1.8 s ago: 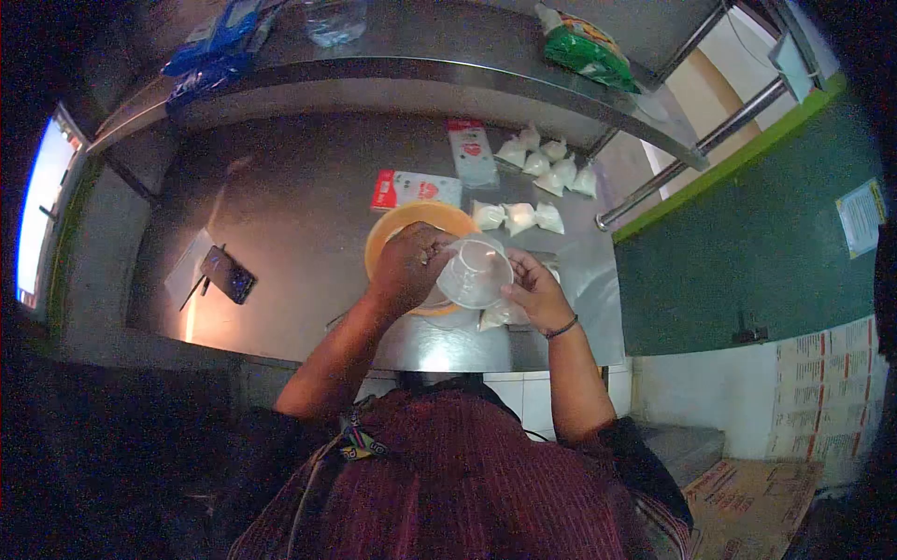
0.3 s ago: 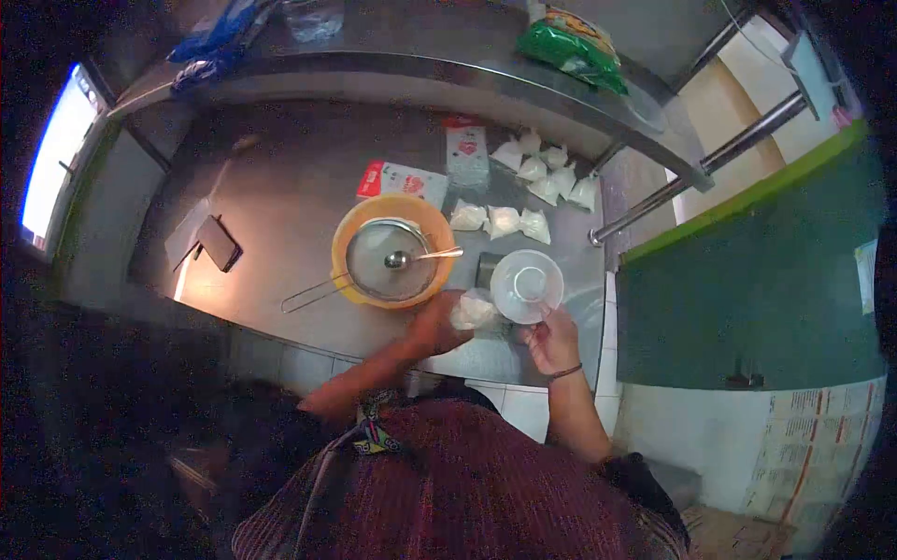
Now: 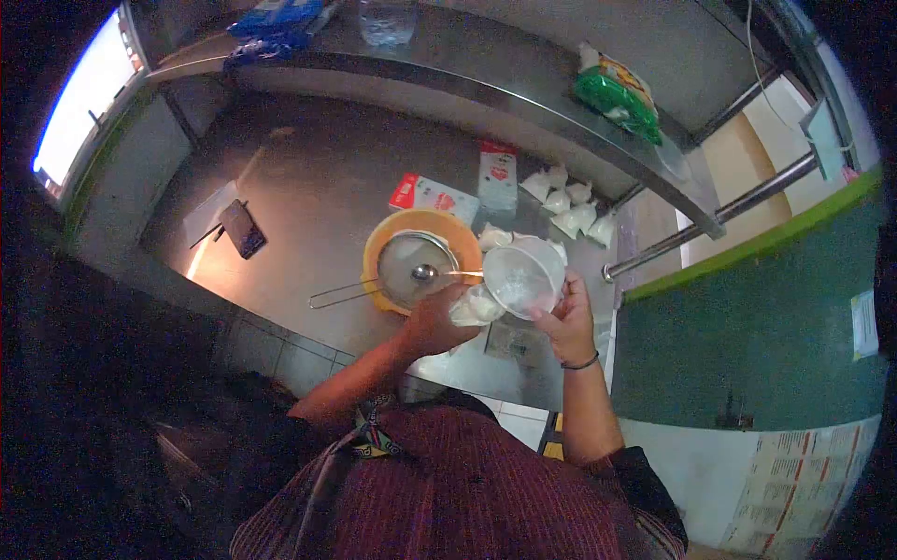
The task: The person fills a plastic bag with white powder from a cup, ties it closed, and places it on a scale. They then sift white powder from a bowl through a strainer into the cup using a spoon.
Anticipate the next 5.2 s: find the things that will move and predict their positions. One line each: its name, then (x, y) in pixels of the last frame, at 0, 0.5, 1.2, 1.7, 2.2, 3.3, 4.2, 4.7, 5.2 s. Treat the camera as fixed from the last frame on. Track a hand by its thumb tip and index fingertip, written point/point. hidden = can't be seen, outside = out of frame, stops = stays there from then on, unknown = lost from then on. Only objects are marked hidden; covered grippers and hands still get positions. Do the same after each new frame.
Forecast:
translucent plastic cup: (523, 279) (458, 237) (442, 217) (440, 222) (451, 223) (509, 331) (538, 316) stops
plastic bag of white powder: (474, 307) (421, 272) (411, 247) (408, 248) (407, 255) (379, 273) (427, 311) (448, 337) (454, 348)
left hand: (480, 326)/(472, 285) (439, 293)/(432, 248) (433, 266)/(428, 223) (437, 264)/(430, 223) (416, 273)/(415, 241) (383, 294)/(382, 258) (428, 332)/(433, 295) (446, 354)/(447, 323) (453, 359)/(457, 332)
right hand: (535, 302)/(557, 264) (469, 280)/(485, 217) (456, 258)/(466, 190) (452, 262)/(464, 200) (458, 255)/(477, 204) (520, 343)/(497, 343) (473, 357)/(463, 361) (468, 346)/(466, 346) (471, 345)/(470, 349)

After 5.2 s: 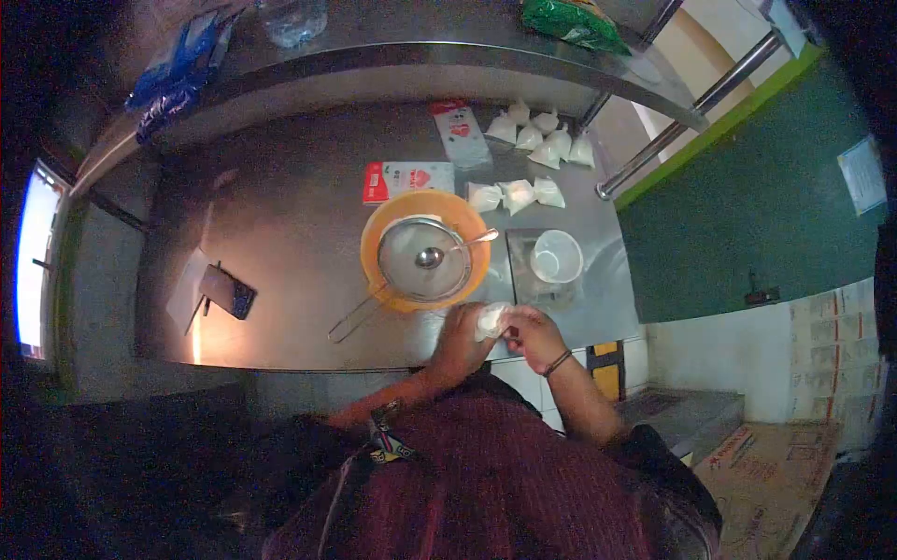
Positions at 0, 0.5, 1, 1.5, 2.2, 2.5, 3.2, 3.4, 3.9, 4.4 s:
plastic bag of white powder: (491, 322) (493, 324) (497, 319) (506, 313) (526, 313) (538, 306) (572, 312) (561, 306) (584, 308) (576, 306)
left hand: (491, 331)/(486, 304) (490, 317)/(480, 301) (483, 305)/(474, 308) (491, 309)/(490, 299) (509, 318)/(513, 302) (527, 315)/(526, 304) (566, 301)/(555, 303) (564, 295)/(550, 300) (576, 293)/(558, 301) (563, 294)/(543, 301)
right hand: (505, 312)/(505, 316) (498, 302)/(492, 302) (501, 305)/(502, 302) (520, 298)/(517, 289) (540, 304)/(532, 297) (590, 230)/(588, 215) (574, 290)/(567, 277) (614, 234)/(608, 217) (603, 287)/(606, 269) (601, 292)/(600, 279)

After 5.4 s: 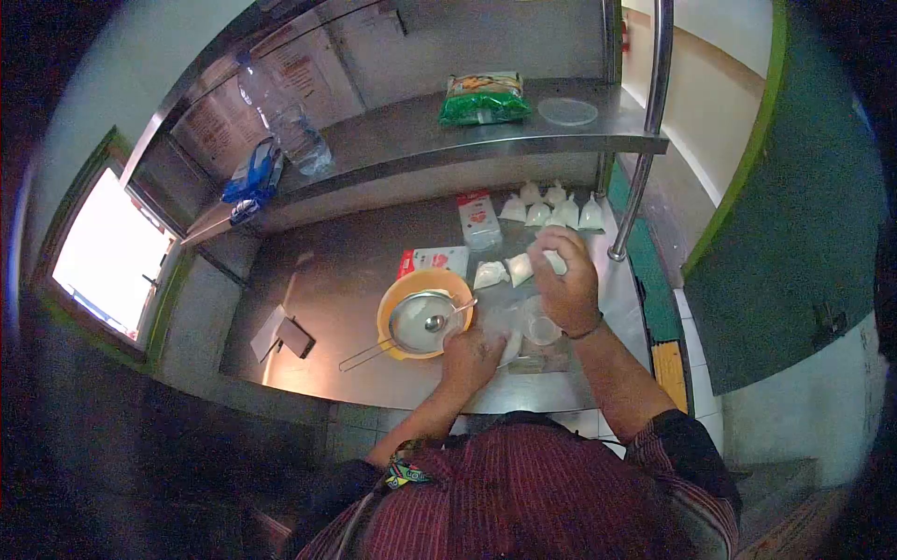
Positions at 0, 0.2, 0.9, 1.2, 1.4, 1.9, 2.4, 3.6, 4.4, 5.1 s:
plastic bag of white powder: (506, 340) (505, 342) (503, 346) (519, 365) (506, 379) (507, 365) (522, 360) (508, 338) (525, 372) (501, 330)
left hand: (504, 335)/(489, 335) (504, 337)/(488, 341) (508, 354)/(491, 359) (514, 355)/(513, 344) (506, 360)/(507, 336) (511, 339)/(515, 333) (526, 336)/(526, 335) (483, 266)/(523, 272) (526, 341)/(533, 334) (467, 278)/(481, 311)
right hand: (524, 262)/(528, 254) (506, 312)/(511, 293) (503, 358)/(494, 296) (488, 342)/(491, 321) (478, 352)/(476, 335) (468, 311)/(484, 302) (493, 280)/(505, 281) (500, 364)/(513, 319) (490, 296)/(488, 301) (506, 358)/(490, 342)

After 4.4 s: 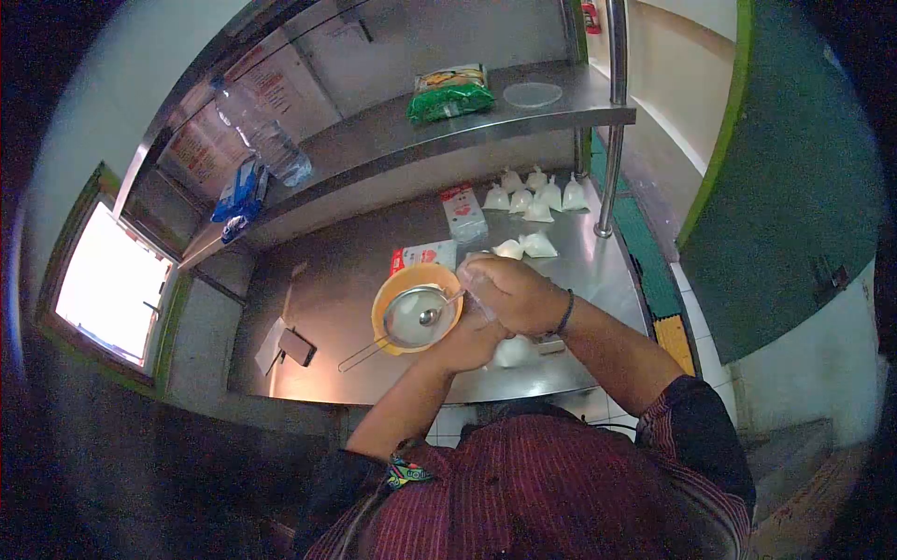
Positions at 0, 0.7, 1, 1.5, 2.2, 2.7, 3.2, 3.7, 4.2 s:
plastic bag of white powder: (512, 349) (483, 310) (493, 319) (491, 319) (510, 321) (485, 331) (441, 355) (391, 405) (355, 425)
left hand: (510, 318)/(518, 312) (445, 263)/(462, 293) (453, 267)/(482, 288) (451, 272)/(472, 292) (466, 275)/(498, 294) (448, 283)/(468, 303) (419, 308)/(447, 325) (407, 380)/(413, 394) (375, 404)/(392, 408)
right hand: (465, 275)/(466, 281) (493, 338)/(473, 322) (497, 332)/(498, 303) (497, 343)/(503, 300) (515, 326)/(515, 305) (515, 349)/(503, 312) (481, 327)/(483, 309) (417, 373)/(422, 363) (362, 408)/(343, 373)

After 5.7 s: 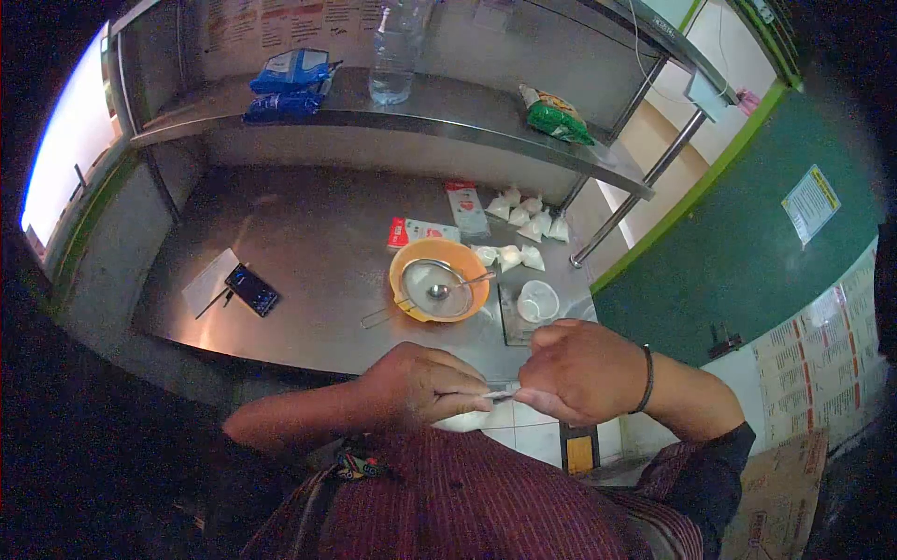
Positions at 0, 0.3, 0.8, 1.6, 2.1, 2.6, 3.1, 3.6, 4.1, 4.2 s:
plastic bag of white powder: (464, 419) (560, 381) (488, 307) (515, 308) (503, 340) (496, 365) (486, 390) (481, 397) (474, 402) (474, 404)
left hand: (477, 411)/(480, 396) (572, 371)/(564, 357) (475, 289)/(473, 295) (515, 313)/(509, 308) (496, 348)/(495, 340) (497, 352)/(501, 343) (493, 361)/(496, 361) (491, 367)/(494, 367) (487, 374)/(484, 371) (484, 375)/(482, 371)
right hand: (522, 402)/(542, 387) (556, 336)/(544, 340) (458, 307)/(455, 308) (514, 326)/(517, 315) (515, 346)/(503, 349) (516, 350)/(514, 338) (500, 368)/(504, 364) (494, 372)/(503, 372) (493, 380)/(497, 372) (494, 385)/(498, 375)

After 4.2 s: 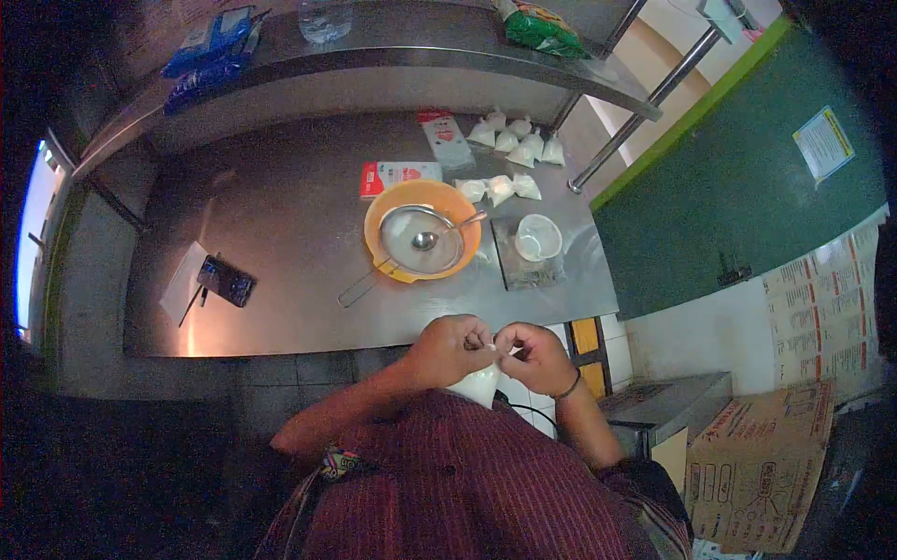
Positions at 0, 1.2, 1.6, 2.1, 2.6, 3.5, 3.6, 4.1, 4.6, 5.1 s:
plastic bag of white powder: (478, 384) (484, 385) (482, 389) (482, 387) (488, 387) (499, 388) (505, 384) (509, 379) stops
left hand: (485, 350)/(483, 345) (488, 359)/(493, 354) (482, 367)/(485, 363) (482, 364)/(483, 360) (488, 364)/(491, 359) (510, 368)/(508, 359) (510, 365)/(507, 354) (504, 362)/(509, 350) (512, 362)/(515, 357) (520, 361)/(525, 354)
right hand: (499, 357)/(501, 345) (504, 350)/(500, 344) (504, 335)/(499, 350) (509, 331)/(506, 346) (508, 360)/(516, 360) (515, 352)/(517, 363) (516, 350)/(518, 363) (521, 329)/(519, 357) (521, 342)/(525, 366) (545, 332)/(541, 359)

